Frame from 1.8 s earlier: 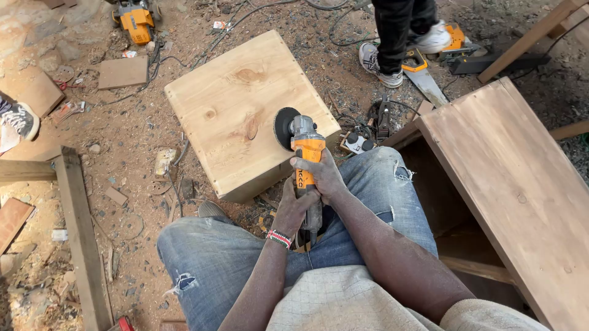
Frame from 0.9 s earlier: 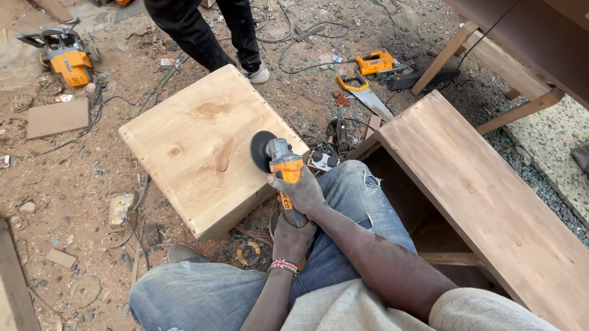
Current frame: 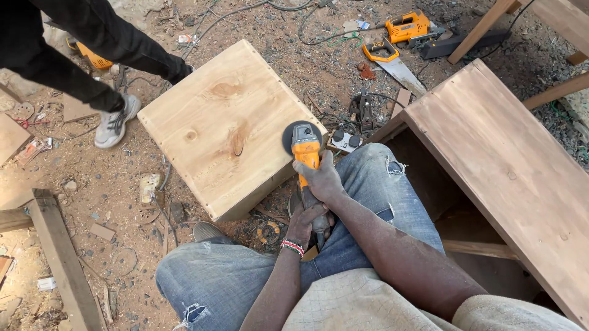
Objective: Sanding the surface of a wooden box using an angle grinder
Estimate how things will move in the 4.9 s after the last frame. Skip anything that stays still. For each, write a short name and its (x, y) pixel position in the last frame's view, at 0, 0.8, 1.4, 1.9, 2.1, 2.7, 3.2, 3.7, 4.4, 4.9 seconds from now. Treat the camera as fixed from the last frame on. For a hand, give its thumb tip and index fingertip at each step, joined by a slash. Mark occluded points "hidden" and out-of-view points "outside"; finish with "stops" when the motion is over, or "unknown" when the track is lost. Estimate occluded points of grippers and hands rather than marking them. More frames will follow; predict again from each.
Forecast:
orange and grey angle grinder: (307, 167) (322, 164) (314, 169) (283, 179) (271, 191) (290, 174) (264, 206) (280, 194) (292, 191) (258, 222)
left hand: (330, 206)/(327, 203) (343, 203)/(336, 202) (338, 207)/(332, 205) (316, 213)/(314, 213) (317, 216)/(316, 217) (323, 210)/(317, 204) (326, 241)/(314, 233) (329, 242)/(313, 234) (336, 230)/(316, 234) (319, 245)/(310, 245)
right hand: (296, 161)/(314, 158) (316, 155)/(330, 160) (299, 162)/(308, 164) (271, 181)/(272, 184) (262, 199)/(270, 193) (272, 177)/(282, 173) (244, 213)/(256, 208) (265, 191)/(283, 193) (283, 185)/(295, 186) (244, 229)/(259, 219)

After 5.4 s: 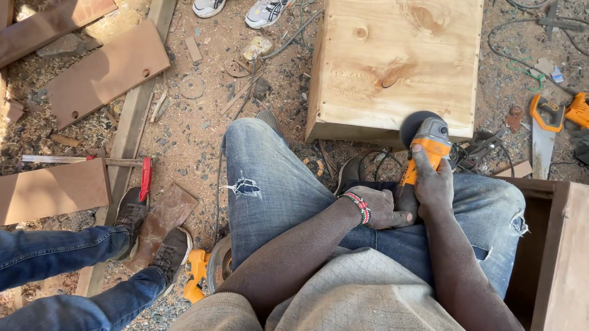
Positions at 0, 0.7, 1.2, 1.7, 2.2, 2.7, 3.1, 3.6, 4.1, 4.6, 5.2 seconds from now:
orange and grey angle grinder: (423, 163) (396, 151) (361, 135) (377, 134) (376, 122) (429, 136) (441, 151) (342, 144) (352, 148) (469, 156) (325, 141)
left hand: (414, 217)/(383, 206) (410, 232)/(387, 227) (415, 235)/(385, 229) (417, 240)/(384, 235) (417, 241)/(383, 235) (419, 234)/(386, 228) (426, 210)/(397, 197) (381, 224)/(357, 211) (346, 212)/(358, 216) (451, 199)/(437, 195) (364, 191)/(359, 191)
right hand: (418, 146)/(422, 161) (389, 137)/(395, 147) (342, 129)/(356, 135) (361, 135)/(366, 135) (358, 114)/(373, 118) (412, 112)/(421, 134) (439, 131)/(439, 149) (322, 135)/(340, 140) (338, 138)/(351, 146) (471, 131)/(467, 148) (314, 133)/(330, 137)

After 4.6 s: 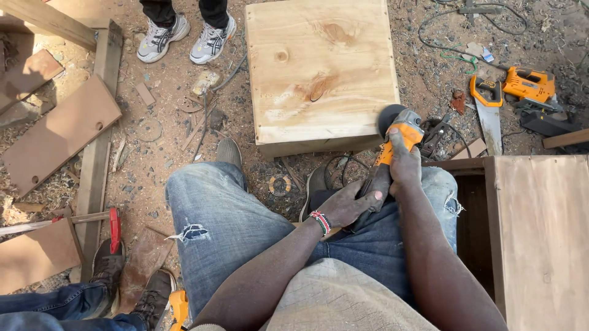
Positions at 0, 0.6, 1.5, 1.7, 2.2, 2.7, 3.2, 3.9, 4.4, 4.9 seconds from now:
orange and grey angle grinder: (394, 149) (263, 161) (352, 147) (311, 153) (267, 155) (290, 156) (319, 156) (312, 149) (309, 149) (307, 145)
left hand: (382, 193)/(376, 191) (310, 201)/(308, 201) (364, 200)/(359, 189) (335, 202)/(332, 198) (306, 198)/(302, 195) (323, 200)/(319, 197) (340, 208)/(338, 204) (338, 199)/(337, 193) (340, 196)/(338, 190) (336, 190)/(335, 184)
right hand: (390, 126)/(394, 142) (246, 156)/(267, 156) (341, 132)/(352, 148) (299, 141)/(311, 152) (245, 153)/(263, 156) (278, 150)/(296, 156) (307, 145)/(323, 157) (295, 139)/(314, 150) (295, 138)/(314, 148) (285, 134)/(308, 145)

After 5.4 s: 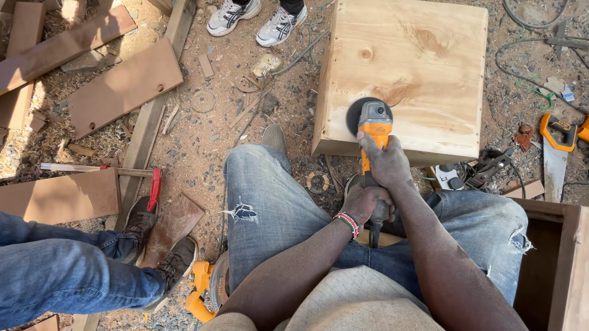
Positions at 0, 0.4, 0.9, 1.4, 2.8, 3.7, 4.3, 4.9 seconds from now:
orange and grey angle grinder: (373, 146) (344, 156) (368, 162) (400, 167) (342, 156) (396, 167) (340, 158) (474, 167)
left hand: (393, 201)/(393, 196) (379, 204)/(378, 202) (404, 211)/(399, 207) (419, 227)/(414, 221) (370, 210)/(364, 202) (399, 223)/(393, 218) (373, 205)/(364, 197) (457, 221)/(449, 217)
right hand: (359, 134)/(375, 148) (329, 151)/(350, 157) (353, 153)/(371, 162) (400, 156)/(408, 170) (338, 149)/(347, 155) (380, 150)/(383, 168) (332, 145)/(338, 155) (474, 143)/(463, 164)

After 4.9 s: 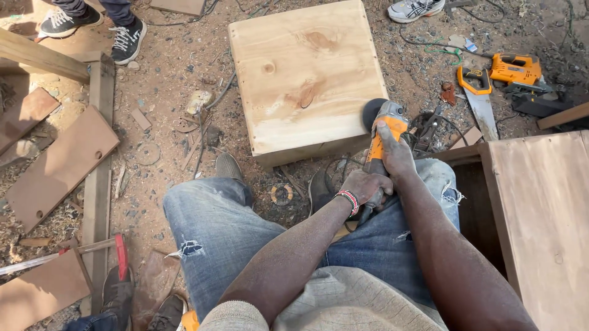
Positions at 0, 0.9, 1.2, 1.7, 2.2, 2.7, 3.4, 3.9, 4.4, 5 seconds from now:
orange and grey angle grinder: (384, 141) (270, 149) (338, 132) (345, 126) (248, 151) (335, 130) (316, 133) (247, 151) (345, 135) (333, 138)
left hand: (391, 192)/(385, 190) (305, 190)/(302, 186) (359, 180)/(356, 176) (363, 169)/(359, 170) (289, 187)/(284, 183) (357, 179)/(355, 178) (340, 181)/(336, 178) (289, 185)/(286, 182) (366, 183)/(363, 179) (355, 187)/(352, 184)
right hand: (369, 121)/(373, 141) (250, 141)/(268, 148) (315, 120)/(327, 135) (318, 110)/(331, 128) (232, 144)/(251, 149) (316, 121)/(326, 133) (289, 121)/(303, 135) (230, 146)/(247, 151) (334, 120)/(346, 132) (307, 126)/(320, 141)

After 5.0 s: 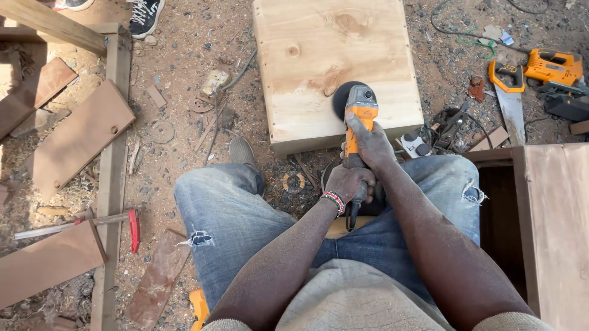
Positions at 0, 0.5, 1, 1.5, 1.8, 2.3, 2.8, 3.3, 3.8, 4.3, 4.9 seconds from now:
orange and grey angle grinder: (357, 128) (267, 136) (371, 130) (376, 141) (317, 144) (275, 145) (400, 120) (341, 132) (270, 145) (382, 141) (359, 146)
left hand: (374, 179)/(370, 176) (309, 175)/(306, 171) (389, 184)/(384, 182) (393, 197)/(387, 191) (348, 194)/(343, 191) (317, 181)/(315, 182) (411, 169)/(403, 171) (358, 186)/(355, 180) (314, 182)/(312, 180) (386, 195)/(391, 199) (375, 200)/(370, 195)
right hand: (334, 114)/(344, 130) (244, 131)/(262, 138) (347, 117)/(356, 133) (361, 127)/(365, 142) (299, 136)/(308, 146) (251, 144)/(269, 147) (381, 100)/(385, 118) (319, 121)/(329, 135) (249, 143)/(267, 146) (376, 149)/(372, 127) (338, 133)/(344, 151)

